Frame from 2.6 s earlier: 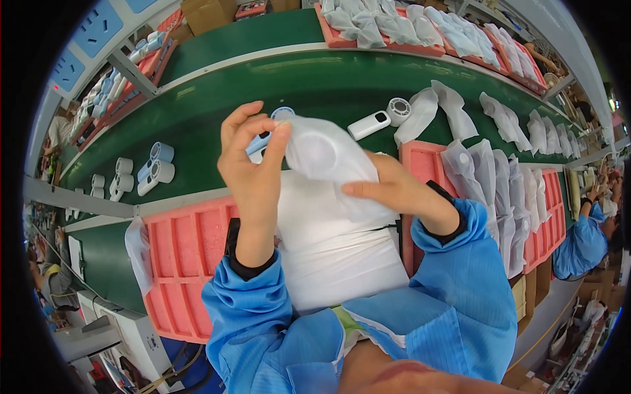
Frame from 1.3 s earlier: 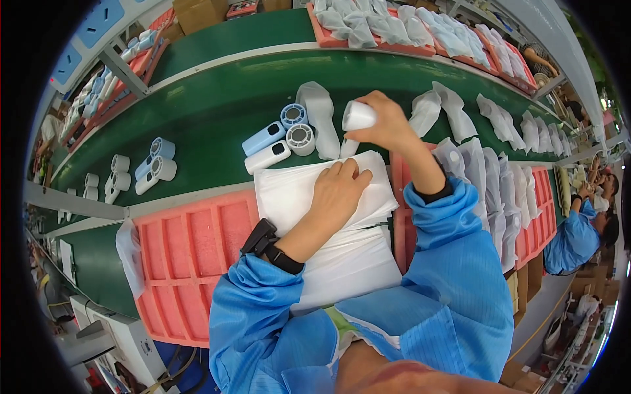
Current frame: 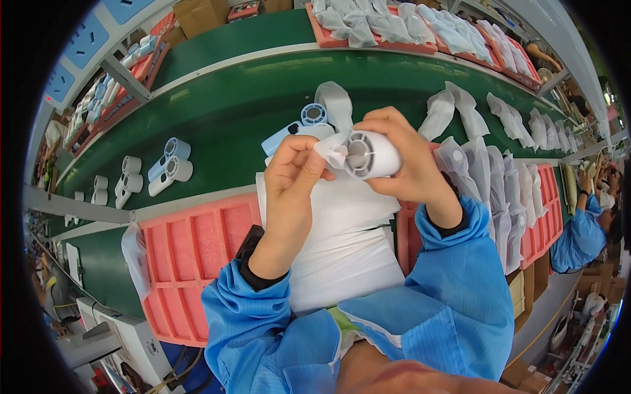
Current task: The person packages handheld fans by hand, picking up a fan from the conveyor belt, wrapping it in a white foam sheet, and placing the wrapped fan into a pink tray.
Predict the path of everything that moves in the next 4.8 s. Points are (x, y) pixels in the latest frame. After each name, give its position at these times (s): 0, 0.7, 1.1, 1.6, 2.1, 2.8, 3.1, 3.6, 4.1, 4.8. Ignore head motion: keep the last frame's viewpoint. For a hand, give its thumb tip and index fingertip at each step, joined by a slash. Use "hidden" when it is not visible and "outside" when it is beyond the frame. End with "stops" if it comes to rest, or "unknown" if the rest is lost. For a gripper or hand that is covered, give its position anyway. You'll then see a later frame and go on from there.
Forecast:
white handheld fan: (367, 155) (369, 140) (340, 152) (355, 146) (389, 143) (412, 98) (456, 110) stops
white handheld fan: (312, 132) (312, 132) (312, 132) (312, 132) (312, 132) (312, 132) (354, 144) (362, 134) (413, 131) (373, 145)
white foam sleeve: (333, 151) (354, 133) (341, 158) (347, 146) (375, 141) (413, 98) (456, 110) stops
white foam sleeve: hidden hidden hidden hidden hidden (301, 192) (301, 192) (368, 183) (343, 179) (337, 129)
left hand: (324, 151)/(327, 147) (359, 182)/(356, 148) (343, 166)/(321, 126) (338, 166)/(313, 145) (329, 158)/(313, 154) (375, 194)/(364, 180) (369, 189)/(364, 184) (367, 183)/(361, 181) (334, 153)/(330, 155) (334, 154)/(337, 154)
right hand: (370, 179)/(359, 127) (352, 160)/(368, 116) (345, 184)/(360, 135) (351, 167)/(352, 135) (340, 179)/(345, 151) (397, 113)/(403, 92) (363, 142)/(361, 111) (372, 143)/(374, 113) (411, 144)/(426, 98) (362, 166)/(364, 123)

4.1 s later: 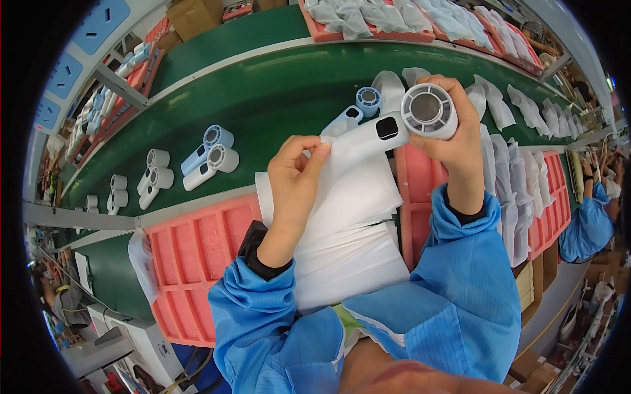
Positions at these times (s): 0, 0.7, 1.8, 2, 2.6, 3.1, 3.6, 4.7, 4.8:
white handheld fan: (392, 128) (357, 143) (325, 168) (336, 126) (319, 158) (372, 103) stops
blue handheld fan: (354, 112) (354, 112) (354, 112) (354, 112) (354, 112) (354, 112) (380, 110) (364, 165) (342, 171)
white foam sleeve: (340, 174) (329, 125) (325, 167) (336, 126) (318, 160) (370, 102) stops
white foam sleeve: hidden hidden hidden hidden hidden (300, 189) (300, 189) (331, 152) (322, 147)
left hand: (329, 149)/(325, 151) (327, 150)/(330, 150) (340, 190)/(318, 138) (330, 168)/(296, 130) (273, 136)/(255, 127) (375, 188)/(365, 171) (377, 187)/(369, 177) (321, 151)/(318, 146) (316, 157)/(314, 149)
right hand: (407, 136)/(421, 87) (358, 160)/(356, 117) (343, 199)/(335, 150) (352, 168)/(347, 129) (339, 182)/(332, 153) (354, 106)/(360, 93) (399, 106)/(398, 83) (375, 191)/(361, 134) (354, 188)/(339, 134)

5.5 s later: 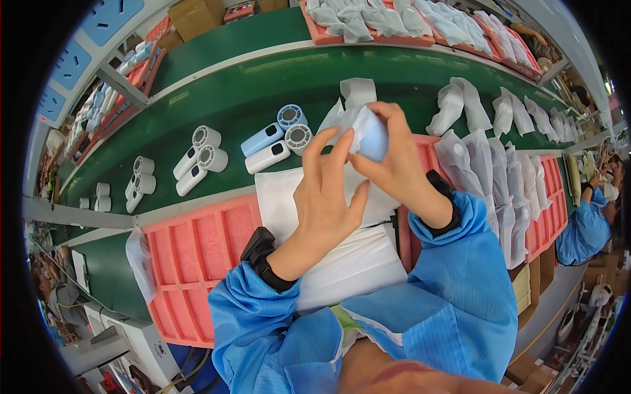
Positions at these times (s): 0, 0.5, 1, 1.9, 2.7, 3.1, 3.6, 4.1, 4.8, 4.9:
blue handheld fan: (365, 136) (320, 158) (331, 148) (355, 118) (164, 124) (144, 239) (138, 256) stops
white handheld fan: (278, 151) (278, 151) (278, 151) (278, 151) (278, 151) (278, 151) (313, 143) (407, 123) (280, 172) (275, 165)
white foam sleeve: (350, 126) (331, 157) (324, 149) (373, 103) (166, 123) (143, 242) (141, 258) stops
white foam sleeve: hidden hidden hidden hidden hidden (295, 219) (295, 219) (343, 192) (246, 165) (251, 162)
left hand: (357, 179)/(353, 139) (341, 175)/(320, 134) (341, 170)/(321, 148) (386, 181)/(378, 166) (199, 141)/(162, 119) (152, 245)/(131, 235) (366, 182)/(358, 171) (335, 163)/(332, 168) (298, 173)/(294, 160) (313, 186)/(315, 166)
right hand: (349, 157)/(368, 107) (351, 182)/(351, 132) (341, 171)/(340, 139) (390, 139)/(384, 115) (374, 153)/(359, 121) (356, 123)/(355, 100) (332, 142)/(335, 116) (412, 125)/(413, 82) (310, 182)/(288, 124) (311, 176)/(292, 118)

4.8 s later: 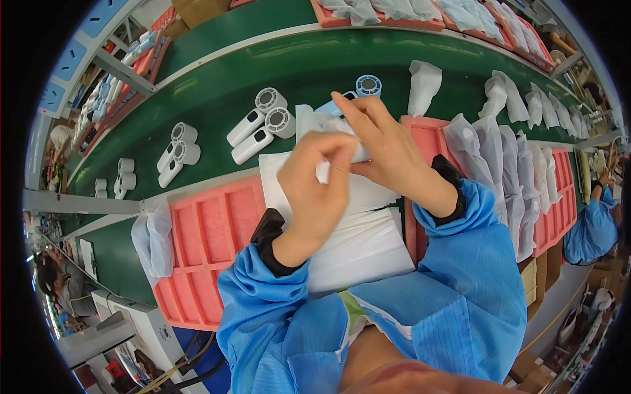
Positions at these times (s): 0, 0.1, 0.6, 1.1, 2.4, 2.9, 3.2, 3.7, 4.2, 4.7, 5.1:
white handheld fan: (345, 141) (342, 134) (311, 138) (312, 125) (388, 86) stops
blue handheld fan: (356, 94) (356, 94) (356, 94) (356, 94) (380, 88) (335, 143) (302, 150) (281, 147) (281, 129) (274, 138) (277, 166)
white foam sleeve: (317, 130) (325, 128) (317, 143) (311, 125) (393, 81) (393, 81) (393, 81) (393, 81) (393, 81) hidden hidden
white foam sleeve: hidden hidden hidden hidden (336, 167) (283, 147) (271, 137) (271, 149) (278, 126) (276, 138) (280, 164)
left hand: (346, 148)/(345, 134) (359, 161)/(369, 140) (339, 154)/(315, 107) (334, 148)/(298, 129) (340, 152)/(335, 152) (282, 134)/(286, 138) (295, 161)/(293, 157) (299, 156)/(285, 122) (288, 158)/(265, 136) (290, 158)/(273, 156) (252, 137)/(235, 121)
right hand: (350, 159)/(336, 101) (352, 153)/(340, 95) (343, 175)/(344, 113) (349, 145)/(346, 112) (390, 87)/(401, 66) (343, 165)/(328, 111) (313, 168)/(291, 121) (296, 179)/(293, 106) (310, 146)/(311, 111) (307, 151)/(310, 122) (308, 170)/(303, 149)

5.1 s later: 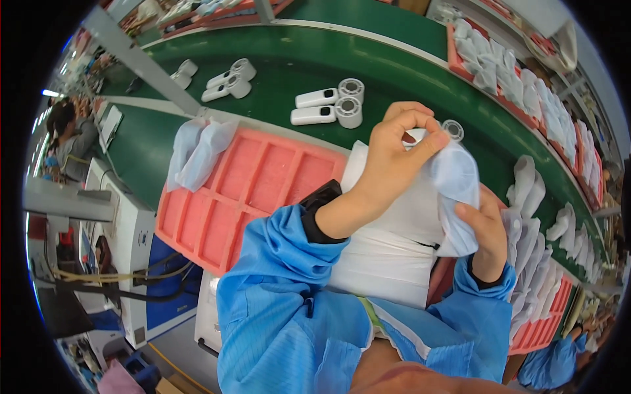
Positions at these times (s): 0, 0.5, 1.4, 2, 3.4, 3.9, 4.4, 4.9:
blue handheld fan: (456, 189) (367, 98) (152, 198) stops
white handheld fan: (463, 162) (463, 162) (463, 162) (469, 160) (438, 156) (467, 146) (426, 135) (404, 139)
white foam sleeve: (456, 189) (363, 101) (168, 202) (168, 202) (168, 202) (168, 202) hidden hidden
white foam sleeve: hidden hidden (389, 195) (389, 195) (387, 131) (431, 148) (412, 140) (395, 144)
left hand: (449, 154)/(440, 129) (389, 141)/(378, 79) (245, 149)/(247, 125) (436, 204)/(434, 196) (413, 150)/(410, 144) (422, 192)/(443, 163) (410, 163)/(400, 111) (394, 146)/(383, 135)
right hand: (456, 204)/(452, 184) (475, 178)/(475, 159) (467, 164)/(478, 142) (452, 167)/(459, 145) (403, 186)/(428, 146) (422, 168)/(457, 133) (405, 189)/(417, 153) (394, 185)/(405, 156)

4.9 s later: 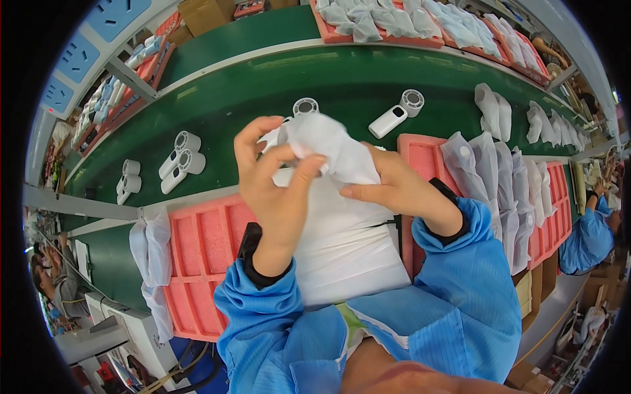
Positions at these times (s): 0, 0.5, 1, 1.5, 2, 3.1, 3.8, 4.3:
white handheld fan: (328, 150) (330, 155) (333, 103) stops
white handheld fan: (397, 113) (397, 113) (397, 113) (383, 127) (331, 126) (246, 181) (224, 177) (239, 143)
white foam sleeve: (328, 150) (331, 155) (333, 103) stops
white foam sleeve: hidden hidden (299, 188) (362, 181) (339, 185) (273, 163) (270, 165) (268, 135)
left hand: (326, 157)/(309, 154) (292, 132)/(284, 131) (370, 179)/(361, 169) (354, 175)/(350, 172) (334, 169)/(329, 168) (269, 158)/(274, 156) (294, 166)/(264, 129) (263, 163)/(227, 142)
right hand: (348, 187)/(344, 154) (352, 162)/(349, 144) (389, 92)/(393, 78) (405, 123)/(410, 104) (352, 130)/(367, 100) (307, 190)/(284, 137) (286, 190)/(291, 139) (306, 161)/(305, 131)

